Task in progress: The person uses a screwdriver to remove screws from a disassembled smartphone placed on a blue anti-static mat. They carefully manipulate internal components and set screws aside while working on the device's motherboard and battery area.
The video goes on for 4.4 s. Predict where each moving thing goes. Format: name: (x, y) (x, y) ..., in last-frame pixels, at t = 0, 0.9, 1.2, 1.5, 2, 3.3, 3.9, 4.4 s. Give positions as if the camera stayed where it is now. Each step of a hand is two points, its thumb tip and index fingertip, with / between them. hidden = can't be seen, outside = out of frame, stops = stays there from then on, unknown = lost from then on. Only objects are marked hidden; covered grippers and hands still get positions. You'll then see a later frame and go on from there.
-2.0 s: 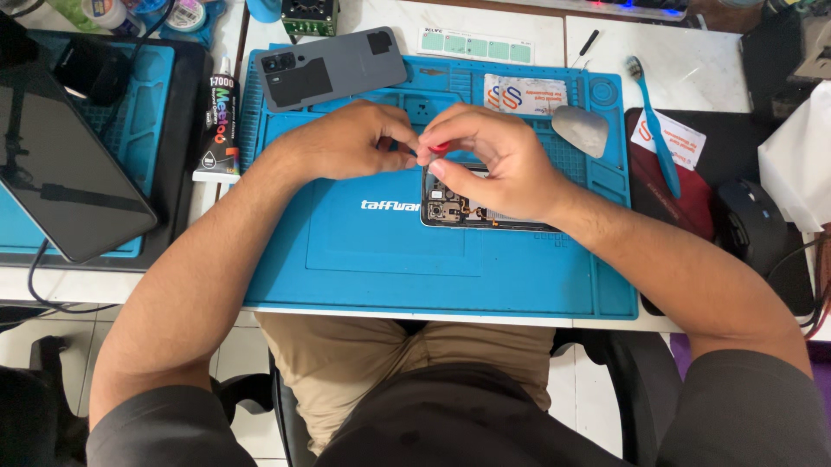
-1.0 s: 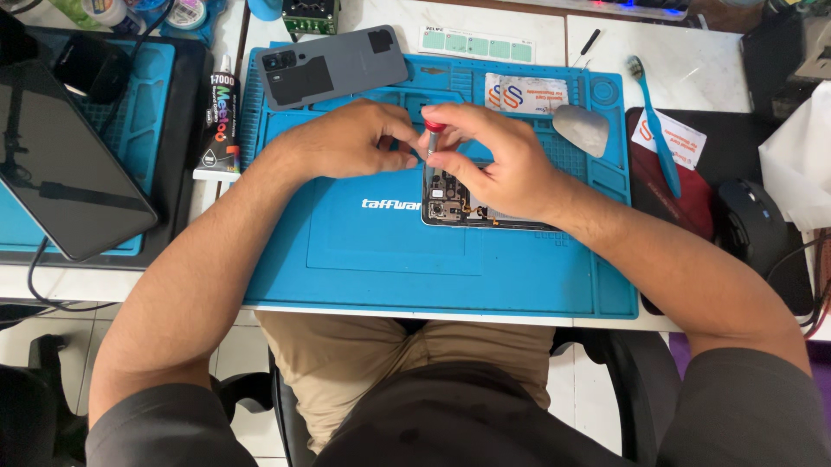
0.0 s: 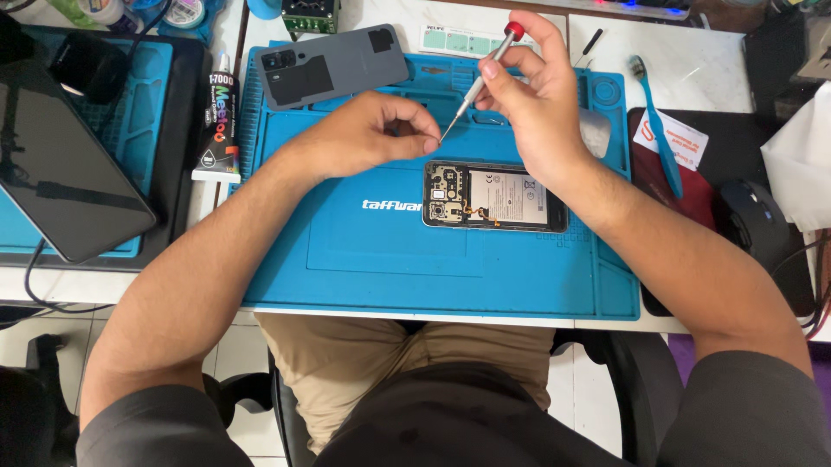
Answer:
red-capped precision screwdriver: (479, 82) (544, 99) (516, 140) (492, 164) (488, 164) (458, 172) (444, 177) (442, 184)
left hand: (433, 148)/(438, 145) (420, 105)/(412, 109) (422, 109)/(421, 100) (418, 109)/(426, 98) (411, 102)/(421, 91) (414, 115)/(428, 103) (414, 114)/(427, 102) (420, 128)/(432, 114)
right hand: (489, 68)/(508, 17) (550, 84)/(577, 28) (516, 146)/(551, 82) (484, 178)/(502, 116) (484, 179)/(498, 119) (447, 190)/(464, 140) (437, 195)/(437, 155) (437, 195)/(443, 163)

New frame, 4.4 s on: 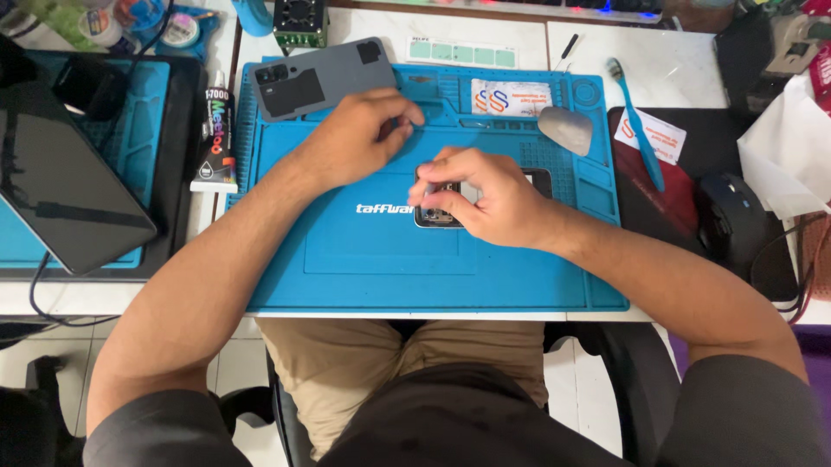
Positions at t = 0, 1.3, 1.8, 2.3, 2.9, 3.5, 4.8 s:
red-capped precision screwdriver: (430, 189) (436, 175) (437, 174) (435, 178) (435, 181) (429, 188) (431, 187)
left hand: (407, 136)/(418, 122) (415, 236)/(433, 165) (416, 237)/(435, 168) (415, 235)/(437, 167) (413, 232)/(436, 171) (413, 231)/(429, 192) (409, 228)/(428, 209)
right hand: (426, 201)/(429, 170) (432, 194)/(432, 172) (431, 199)/(427, 171) (433, 198)/(425, 175) (436, 203)/(428, 177) (433, 206)/(422, 177) (437, 183)/(438, 159)

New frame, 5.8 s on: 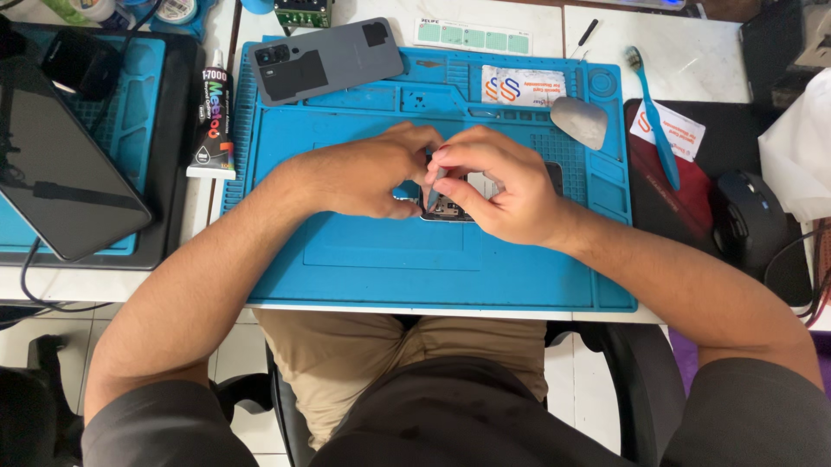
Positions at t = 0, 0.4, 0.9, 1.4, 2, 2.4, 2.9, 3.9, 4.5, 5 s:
red-capped precision screwdriver: (435, 179) (433, 182) (432, 184) (436, 180) (647, 97) outside outside outside outside hidden
left hand: (415, 221)/(435, 205) (417, 218)/(428, 210) (413, 211)/(416, 191) (409, 213)/(421, 201) (439, 223)/(437, 205) (431, 224)/(430, 194) (428, 224)/(419, 194) (422, 209)/(413, 182) stops
right hand: (441, 184)/(437, 160) (436, 198)/(432, 171) (434, 197)/(427, 156) (437, 192)/(434, 155) (631, 125)/(667, 59) outside outside outside outside outside

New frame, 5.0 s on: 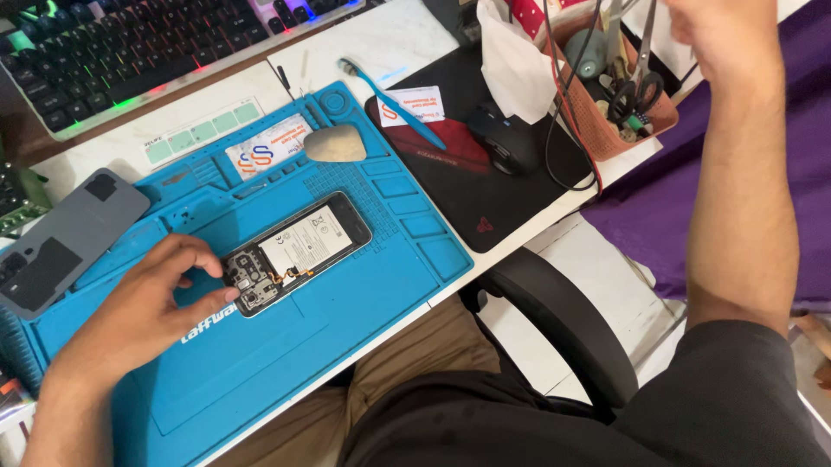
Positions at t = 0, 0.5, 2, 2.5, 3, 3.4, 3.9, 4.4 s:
red-capped precision screwdriver: hidden hidden hidden (199, 247) (330, 154) (357, 115) (276, 180) (223, 182)
straight metal tweezers: hidden hidden hidden (156, 280) (57, 290) (50, 292) (209, 246) (131, 225)
curved-tip metal tweezers: hidden hidden (304, 197) (304, 197) (335, 203) (377, 156) (295, 140) (295, 140)
left hand: (238, 297)/(217, 282) (232, 293)/(217, 271) (259, 319)/(231, 241) (188, 297)/(194, 251) outside (33, 256)/(65, 228) (177, 274)/(167, 246) (64, 241)/(67, 228)

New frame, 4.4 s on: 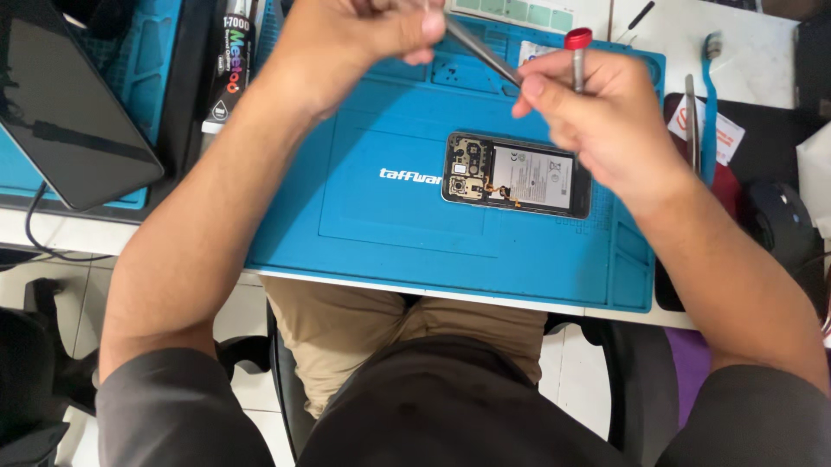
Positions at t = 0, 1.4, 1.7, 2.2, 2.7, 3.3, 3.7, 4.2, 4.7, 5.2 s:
red-capped precision screwdriver: (579, 75) (479, 134) (474, 159) (477, 155) (473, 157) (476, 156) (477, 159) (474, 161) (476, 159) (498, 109)
straight metal tweezers: (478, 49) (344, 121) (361, 119) (364, 115) (371, 119) (374, 122) (373, 122) (377, 122) (369, 125) (345, 148)
left hand: (433, 21)/(435, 8) (392, 172)/(437, 170) (398, 170)/(439, 170) (404, 174)/(436, 172) (406, 177)/(436, 173) (411, 178)/(433, 174) (410, 179)/(432, 173) (416, 182)/(416, 183) (413, 184)/(418, 184) (381, 128)/(396, 124)
right hand: (535, 83)/(519, 77) (467, 168)/(491, 92) (470, 175)/(479, 149) (479, 168)/(486, 144) (479, 169)/(483, 150) (476, 173)/(484, 147) (474, 175)/(484, 152) (473, 175)/(478, 155) (472, 168)/(480, 142) (487, 138)/(531, 54)

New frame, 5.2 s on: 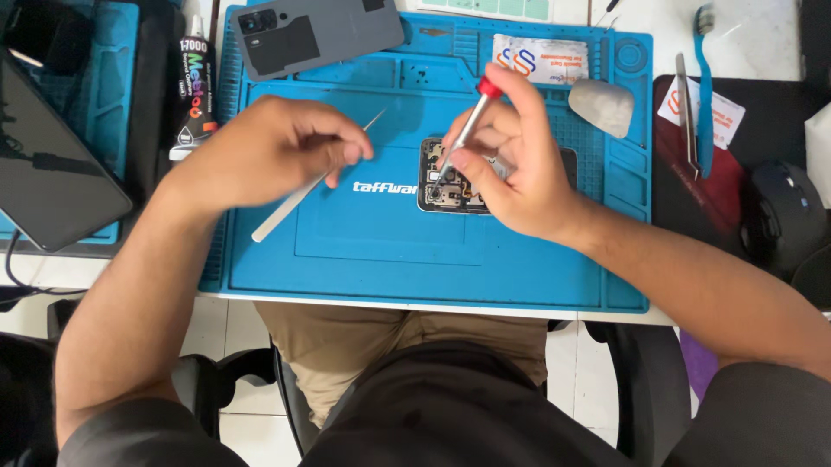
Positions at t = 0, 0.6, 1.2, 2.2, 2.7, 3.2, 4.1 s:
red-capped precision screwdriver: (465, 132) (455, 158) (448, 170) (450, 174) (440, 177) (438, 183) (447, 183)
straight metal tweezers: (316, 179) (284, 80) (369, 142) (379, 158) (396, 181) (388, 168) (374, 135)
left hand: (350, 156)/(366, 151) (343, 105)/(374, 119) (410, 183)/(402, 168) (417, 192)/(409, 173) (426, 203)/(416, 181) (424, 198)/(417, 175) (419, 187)/(408, 165)
right hand: (458, 159)/(492, 78) (450, 178)/(466, 108) (446, 186)/(448, 138) (454, 179)/(444, 155) (440, 192)/(441, 167) (443, 185)/(444, 171) (454, 185)/(449, 164)

